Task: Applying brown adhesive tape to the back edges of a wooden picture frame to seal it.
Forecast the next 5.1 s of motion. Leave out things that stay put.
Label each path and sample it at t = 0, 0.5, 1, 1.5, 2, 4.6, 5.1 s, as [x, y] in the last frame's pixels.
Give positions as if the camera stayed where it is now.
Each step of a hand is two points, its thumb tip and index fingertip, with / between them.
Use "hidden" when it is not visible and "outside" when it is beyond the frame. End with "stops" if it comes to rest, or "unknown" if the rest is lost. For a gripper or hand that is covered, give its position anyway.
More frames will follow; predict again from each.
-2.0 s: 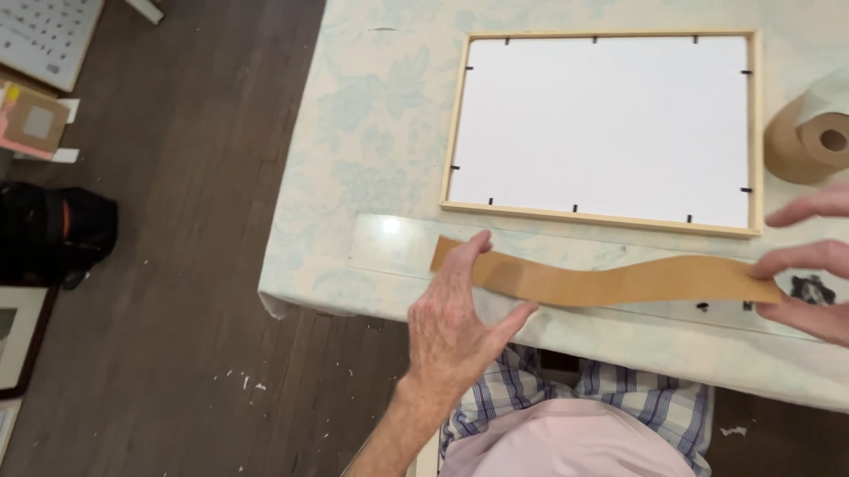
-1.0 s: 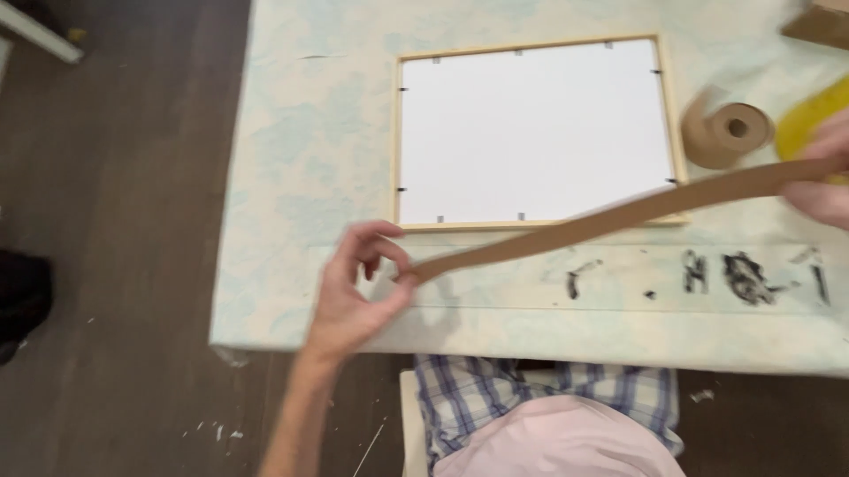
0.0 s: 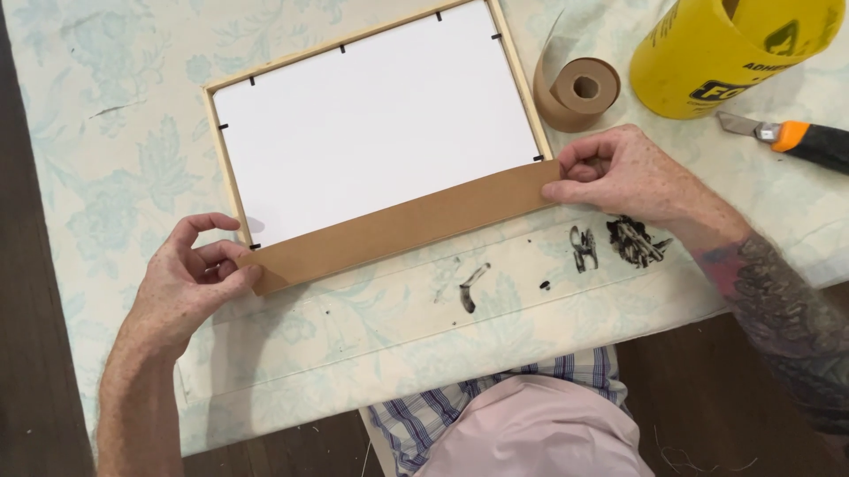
right hand: [541, 192]/[565, 188] [543, 194]/[559, 193] [545, 194]/[552, 189] [546, 197]/[551, 186] [571, 183]/[582, 160] unknown

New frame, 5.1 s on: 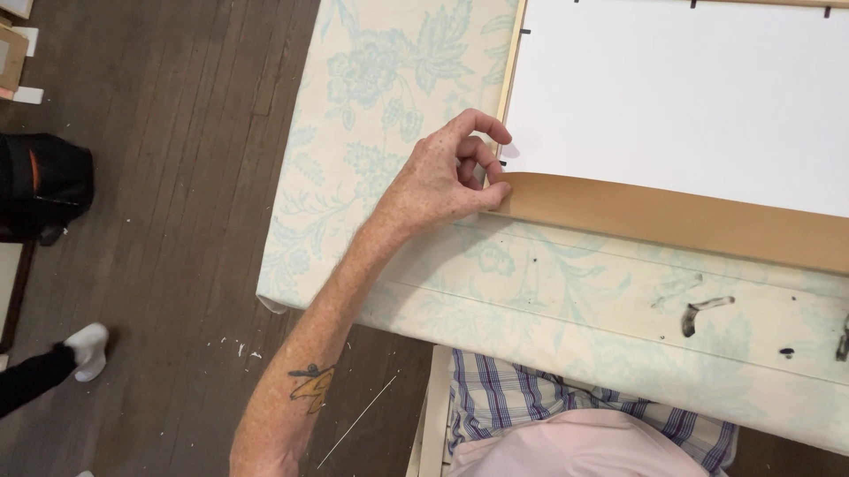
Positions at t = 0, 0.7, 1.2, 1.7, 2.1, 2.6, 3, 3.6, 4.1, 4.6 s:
brown paper tape strip: [696, 223] [686, 220] [698, 219] [714, 218] [726, 214] [729, 213] [731, 212] [731, 211] [750, 209] [751, 217]
left hand: [502, 198]/[508, 145] [509, 208]/[512, 158] [505, 206]/[512, 156] [572, 273]/[607, 233] [620, 277]/[629, 231] [624, 274]/[628, 230] [624, 263]/[631, 227] [632, 271]/[630, 229] [654, 269]/[658, 229] [661, 276]/[662, 232]

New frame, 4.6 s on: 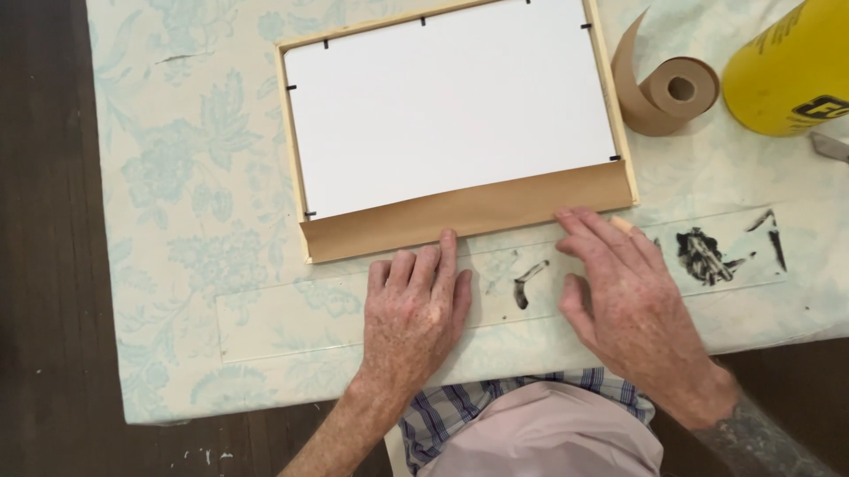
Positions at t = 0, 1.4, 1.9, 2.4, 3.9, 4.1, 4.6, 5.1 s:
brown paper tape strip: [468, 212] [463, 238] [463, 220] [463, 220] [458, 221] [458, 219] [437, 228] [443, 228]
left hand: [470, 269]/[450, 233] [335, 316]/[297, 286] [408, 368]/[423, 332] [561, 451]/[516, 454] [331, 268]/[318, 270] [330, 267]/[319, 270] [318, 264]/[314, 277] [326, 267]/[320, 267]
right hand: [569, 280]/[560, 248] [668, 299]/[660, 239] [681, 332]/[657, 320] unknown

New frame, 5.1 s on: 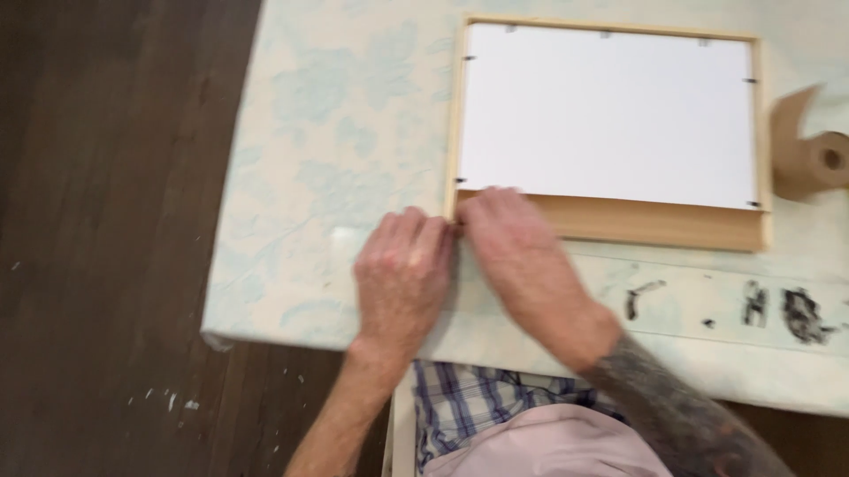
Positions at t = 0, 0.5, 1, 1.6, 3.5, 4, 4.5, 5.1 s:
brown paper tape strip: [610, 220] [628, 219] [609, 225] [606, 230] [568, 226] stops
wooden block with black stripe: hidden hidden hidden hidden outside outside [839, 146] [615, 210]
right hand: [480, 239]/[464, 228] [553, 251]/[553, 237] [696, 263]/[690, 242] [741, 264]/[739, 248] [771, 269]/[751, 247] outside unknown

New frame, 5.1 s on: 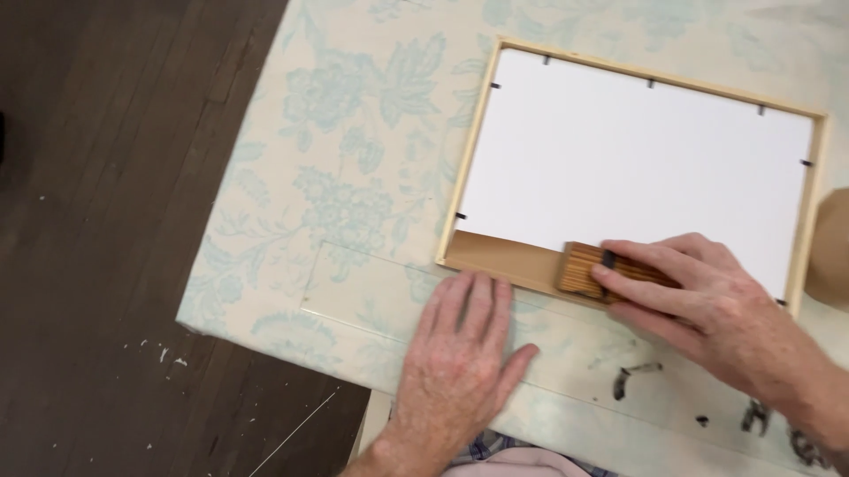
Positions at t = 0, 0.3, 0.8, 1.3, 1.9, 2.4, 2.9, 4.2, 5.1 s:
wooden block with black stripe: [621, 277] [512, 240] [593, 272] [738, 320] outside [642, 308] [597, 297] [652, 316] outside
left hand: [543, 348]/[504, 280] [546, 354]/[499, 280] [553, 362]/[504, 278] [542, 347]/[511, 286] [509, 310]/[501, 286] [415, 330]/[396, 305] [410, 344]/[394, 313] [445, 297]/[429, 251] [602, 388]/[592, 332]
right hand: [623, 317]/[592, 268] [508, 279]/[482, 239] [593, 301]/[560, 261] [749, 353]/[714, 306] outside [640, 350]/[620, 302] [588, 329]/[560, 289] [671, 352]/[636, 291] outside

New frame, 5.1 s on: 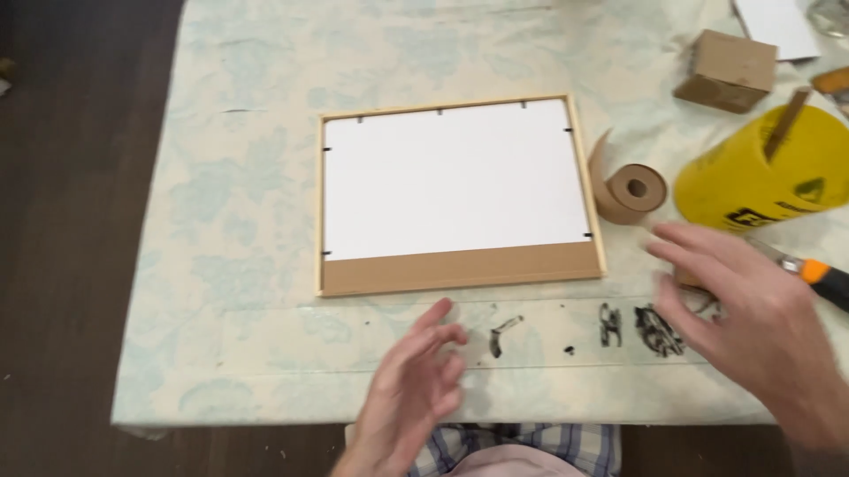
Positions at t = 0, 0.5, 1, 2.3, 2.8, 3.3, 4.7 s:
brown paper tape strip: [460, 268] [455, 247] [381, 64] [429, 115] stops
wooden picture frame with white backing: [455, 193] [445, 176] [408, 142] [431, 191] stops
roll of brown paper tape: [633, 192] [633, 192] [633, 192] [633, 192] [633, 192] hidden [544, 255]
left hand: [442, 332]/[453, 299] [426, 259]/[429, 261] [367, 54]/[364, 80] [443, 245]/[444, 224] outside [740, 224]/[705, 119] [481, 276]/[503, 254]
right hand: [654, 271]/[641, 234] [458, 96]/[463, 77] [403, 230]/[410, 227] [602, 300]/[611, 248] outside [645, 474]/[622, 375] [547, 292]/[549, 220]

